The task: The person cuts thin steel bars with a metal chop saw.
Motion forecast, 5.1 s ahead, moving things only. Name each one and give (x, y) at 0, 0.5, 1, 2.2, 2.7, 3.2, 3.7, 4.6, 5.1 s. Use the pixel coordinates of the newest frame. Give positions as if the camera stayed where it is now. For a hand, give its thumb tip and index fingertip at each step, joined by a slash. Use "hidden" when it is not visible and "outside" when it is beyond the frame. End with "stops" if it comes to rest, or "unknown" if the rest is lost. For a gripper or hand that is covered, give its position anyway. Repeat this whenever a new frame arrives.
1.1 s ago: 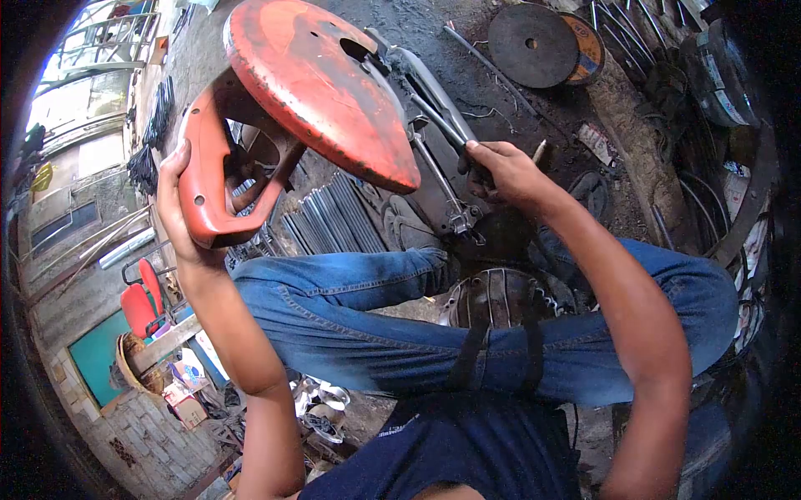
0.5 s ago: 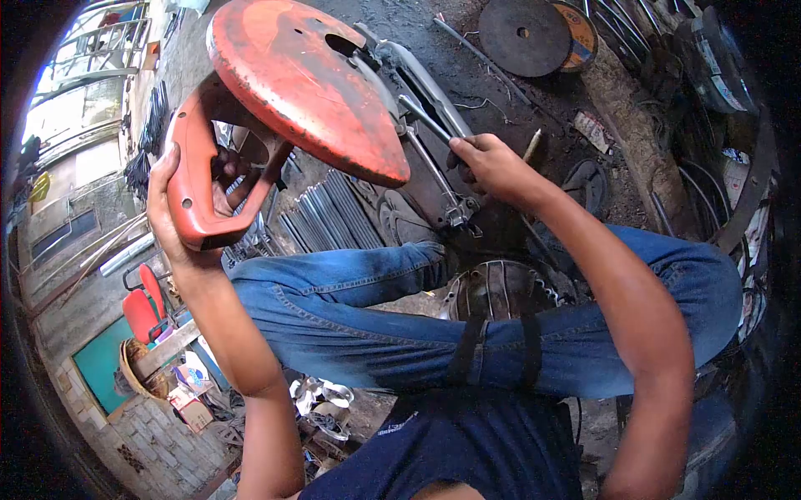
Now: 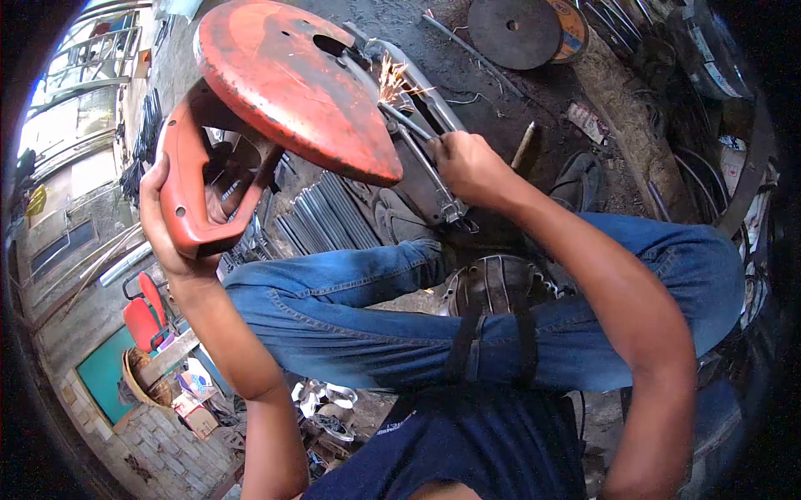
short thin steel bar: (413, 127) (411, 133) (410, 133) (420, 120) (411, 129) (410, 134) (423, 111) (412, 127) (408, 131)
right hand: (431, 142)/(444, 159) (436, 158)/(442, 167) (437, 160)/(441, 164) (435, 133)/(436, 152) (432, 153)/(442, 160) (441, 166)/(441, 167) (441, 128)/(445, 129) (430, 141)/(435, 149) (438, 162)/(439, 161)

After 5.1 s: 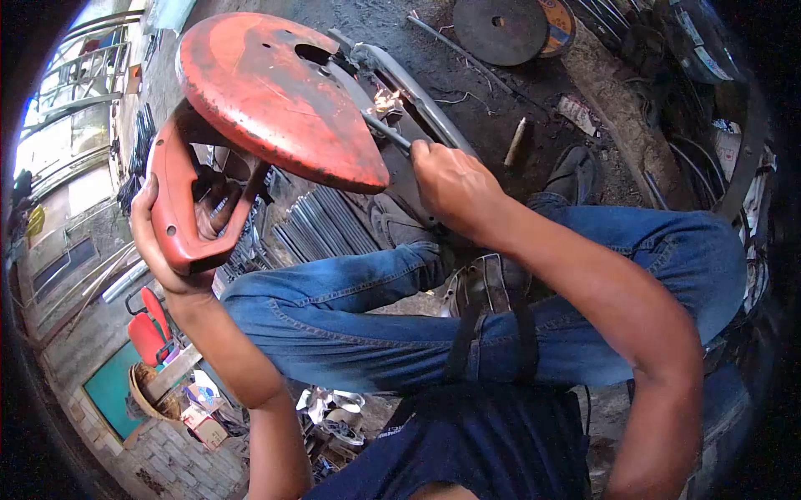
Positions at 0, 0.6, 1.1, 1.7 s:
short thin steel bar: (396, 136) (414, 118) (407, 125) (396, 130)
right hand: (428, 165)/(429, 164) (433, 134)/(428, 151) (424, 135)/(426, 150) (409, 143)/(421, 148)

